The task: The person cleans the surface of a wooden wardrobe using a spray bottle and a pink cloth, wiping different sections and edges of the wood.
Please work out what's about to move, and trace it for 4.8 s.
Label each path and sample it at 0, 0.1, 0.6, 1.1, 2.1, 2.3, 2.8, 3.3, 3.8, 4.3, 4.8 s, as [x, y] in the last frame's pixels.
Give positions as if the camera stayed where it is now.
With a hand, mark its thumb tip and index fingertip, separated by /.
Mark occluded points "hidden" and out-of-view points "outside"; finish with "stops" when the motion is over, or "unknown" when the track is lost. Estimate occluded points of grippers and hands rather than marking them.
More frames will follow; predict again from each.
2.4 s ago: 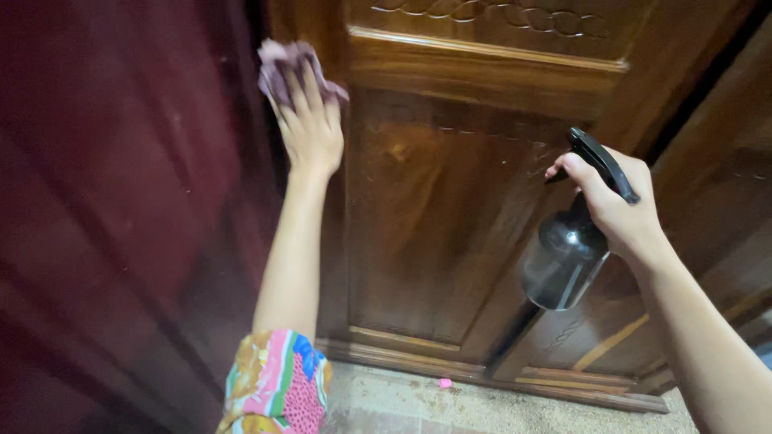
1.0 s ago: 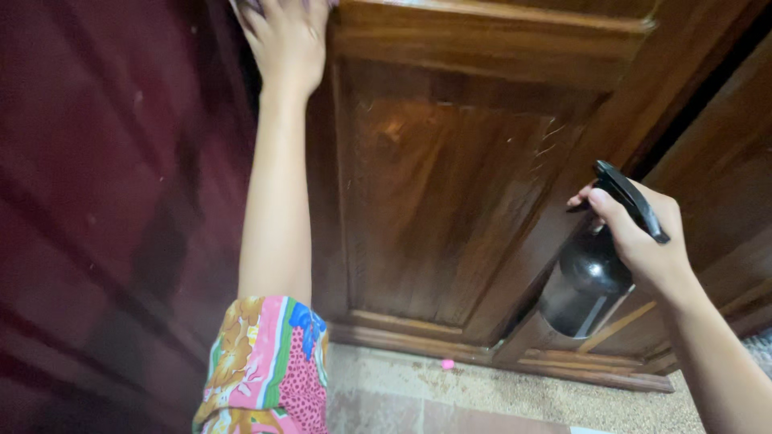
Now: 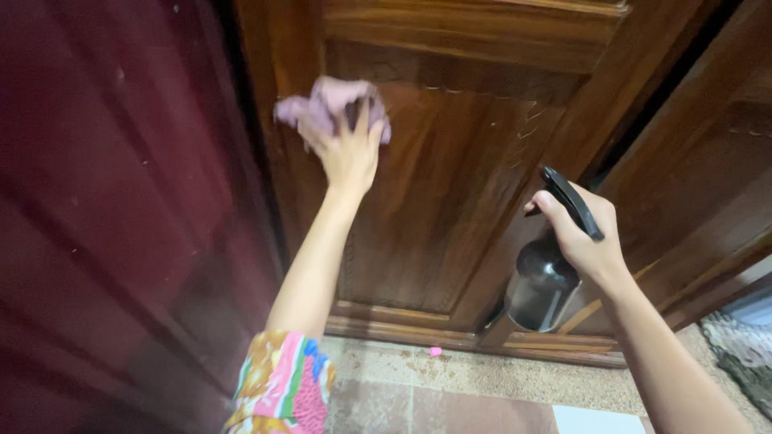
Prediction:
pink cloth: [334, 108] [352, 80] [374, 130] [477, 127] [489, 129] [499, 114] [496, 106] [495, 118] [529, 112] [497, 161] [472, 177]
black spray bottle: [549, 263] [551, 257] [557, 248] [567, 250] [582, 236] [596, 227] [600, 238] [605, 241] [607, 232] [592, 272] [545, 298]
left hand: [380, 132]/[362, 104] [402, 102]/[383, 66] [420, 154]/[411, 121] [488, 170]/[498, 142] [490, 167]/[505, 138] [486, 159]/[505, 133] [508, 155]/[525, 115] [506, 161]/[518, 127] [539, 167]/[564, 126] [486, 203]/[512, 176] [482, 223]/[502, 191]
right hand: [540, 197]/[533, 205] [546, 189]/[538, 199] [562, 181]/[554, 188] [570, 183]/[561, 192] [583, 159]/[579, 167] [596, 154]/[592, 164] [597, 166]/[591, 173] [595, 168]/[592, 176] [607, 158]/[601, 167] [597, 196]/[587, 205] [538, 227]/[536, 235]

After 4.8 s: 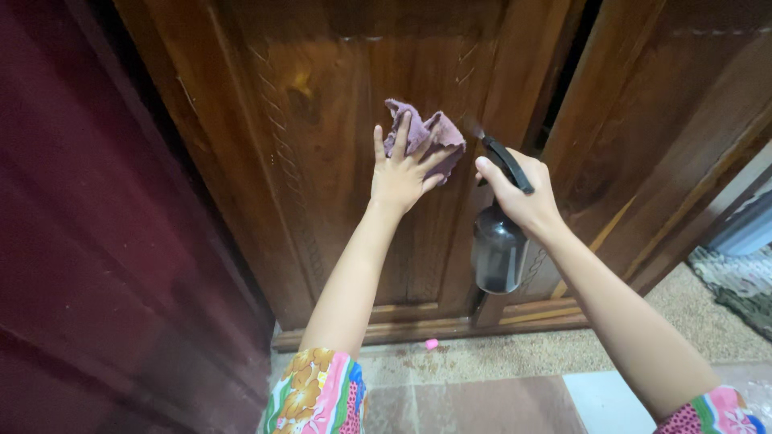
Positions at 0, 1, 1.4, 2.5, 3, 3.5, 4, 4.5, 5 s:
pink cloth: [425, 137] [412, 130] [384, 220] [268, 207] [309, 231] [388, 283] [306, 250] [310, 310] [372, 284]
black spray bottle: [501, 229] [470, 319] [436, 325] [418, 328] [435, 312] [445, 319] [445, 321] [449, 323] [458, 323]
left hand: [443, 180]/[455, 144] [441, 175]/[445, 138] [394, 250]/[399, 224] [305, 234]/[296, 208] [348, 256]/[337, 227] [404, 302]/[408, 286] [345, 270]/[327, 245] [338, 320]/[328, 298] [386, 310]/[391, 292]
right hand: [481, 163]/[483, 173] [460, 267]/[462, 265] [428, 277]/[431, 275] [404, 273]/[406, 274] [423, 257]/[425, 259] [440, 262]/[439, 264] [436, 266]/[436, 268] [438, 266]/[440, 270] [447, 269]/[449, 273]

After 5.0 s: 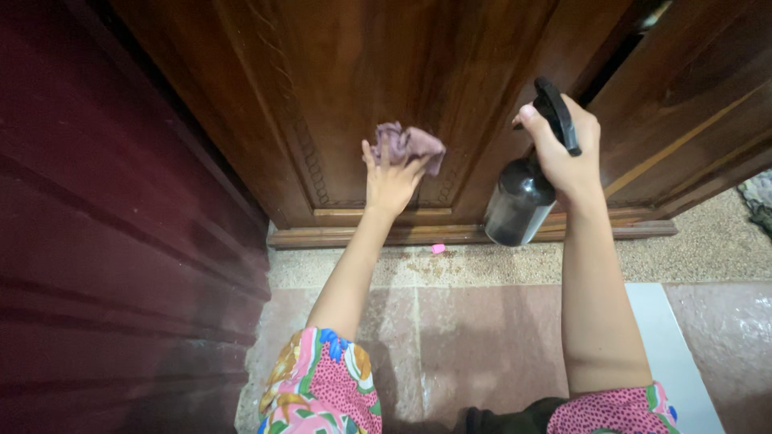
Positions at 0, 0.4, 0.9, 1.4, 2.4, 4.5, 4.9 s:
pink cloth: [408, 146] [419, 134] [453, 129] [524, 79] hidden [503, 4] [449, 118]
black spray bottle: [527, 181] [533, 186] [559, 182] [583, 177] [581, 174] [583, 179] [581, 183]
left hand: [422, 175]/[428, 155] [428, 164]/[431, 149] [468, 155]/[471, 136] [520, 115]/[535, 89] unknown
right hand: [525, 113]/[524, 121] [526, 120]/[527, 124] [565, 115]/[560, 123] [593, 110]/[583, 116] [583, 109]/[574, 115] [579, 114]/[572, 121] [574, 119]/[568, 126]

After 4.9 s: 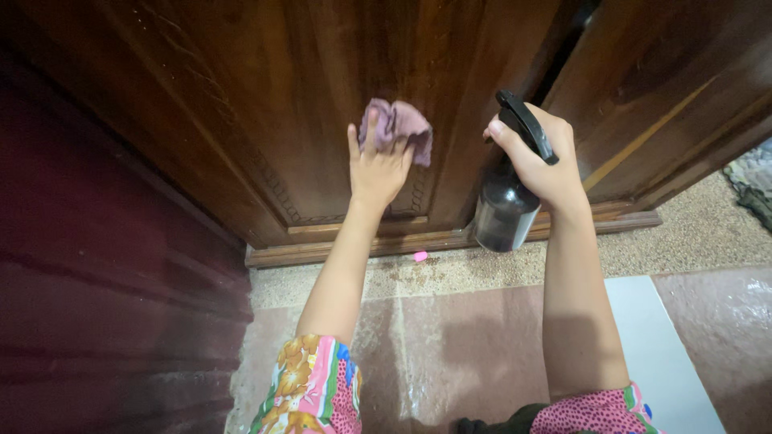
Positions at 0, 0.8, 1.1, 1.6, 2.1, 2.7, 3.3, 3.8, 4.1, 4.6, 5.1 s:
pink cloth: [397, 128] [446, 6] [430, 82] [382, 198] [373, 150] [337, 214] [281, 159] [313, 224] [381, 229] [395, 232] [306, 219]
black spray bottle: [509, 189] [504, 184] [504, 189] [507, 187] [502, 190] [488, 198] [472, 206] [475, 216] [487, 231] [487, 268] [466, 280]
left hand: [411, 148]/[401, 136] [463, 21]/outside [436, 113]/[436, 83] [372, 215]/[386, 198] [392, 173]/[383, 163] [326, 234]/[333, 220] [309, 174]/[288, 157] [347, 232]/[319, 218] [423, 229]/[386, 218] [386, 259]/[402, 236] [305, 241]/[313, 220]
right hand: [495, 127]/[493, 133] [493, 124]/[491, 127] [493, 129]/[490, 133] [497, 124]/[494, 129] [490, 131]/[488, 133] [469, 142]/[469, 145] [449, 153]/[450, 151] [448, 166]/[456, 163] [456, 189]/[466, 183] [454, 221]/[462, 222] [426, 246]/[443, 244]

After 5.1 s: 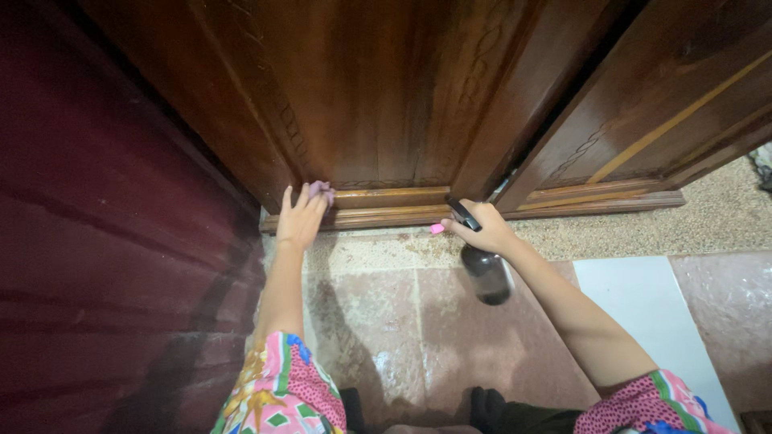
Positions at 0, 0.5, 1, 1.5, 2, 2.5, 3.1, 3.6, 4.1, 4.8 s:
pink cloth: [320, 193] [416, 207] [339, 142] [269, 173] [245, 122] [301, 227] [243, 130] [380, 117] outside [590, 27]
black spray bottle: [481, 259] [474, 247] [479, 232] [458, 221] [426, 202] [437, 203] [451, 205] [503, 197] [631, 199] [676, 201]
wooden wardrobe door with pale streak: [657, 96] [657, 96] [657, 96] [657, 96] [657, 96] [657, 96] [657, 96] [657, 96] [657, 96] [696, 86]
left hand: [317, 214]/[326, 194] [396, 218]/[412, 198] [339, 157]/[333, 128] [292, 179]/[265, 165] [286, 134]/[255, 118] [324, 232]/[305, 221] [309, 119]/[281, 108] [420, 140]/[412, 98] outside [651, 69]/[682, 4]
right hand: [444, 224]/[460, 223] [453, 212]/[461, 208] [457, 196]/[463, 192] [436, 182]/[442, 175] [403, 159]/[410, 154] [417, 163]/[421, 159] [434, 164]/[437, 160] [498, 145]/[497, 140] [643, 135]/[635, 133] [713, 136]/[702, 133]

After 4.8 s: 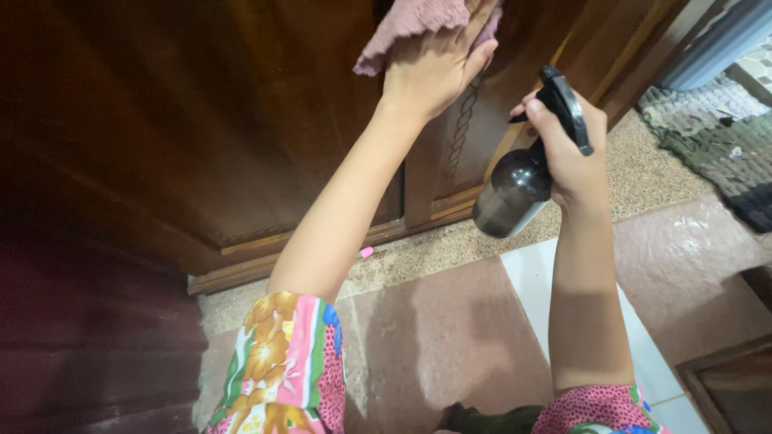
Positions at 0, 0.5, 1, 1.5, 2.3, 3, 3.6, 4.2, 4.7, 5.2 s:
pink cloth: [416, 24] [404, 140] [372, 188] [414, 185] [429, 189] [518, 136] outside [652, 43] outside [563, 133]
black spray bottle: [520, 172] [554, 223] [559, 238] [580, 217] [664, 152] [687, 127] [713, 121] [718, 118] stops
wooden wardrobe door with pale streak: [525, 60] [486, 84] [446, 56] stops
left hand: [484, 52]/outside [437, 152]/[445, 129] [376, 202]/[399, 197] [433, 177]/[442, 180] [442, 187]/[451, 189] [534, 132]/[545, 128] outside [688, 35]/outside [679, 13]/outside [581, 144]/[599, 121]
right hand: [531, 107]/[525, 105] [563, 170]/[558, 165] [565, 191]/[560, 187] [583, 168]/[583, 171] [680, 102]/[674, 102] [698, 83]/[691, 82] [724, 73]/[717, 69] [729, 70]/[720, 67] [747, 73]/[737, 71] [741, 77]/[730, 76]

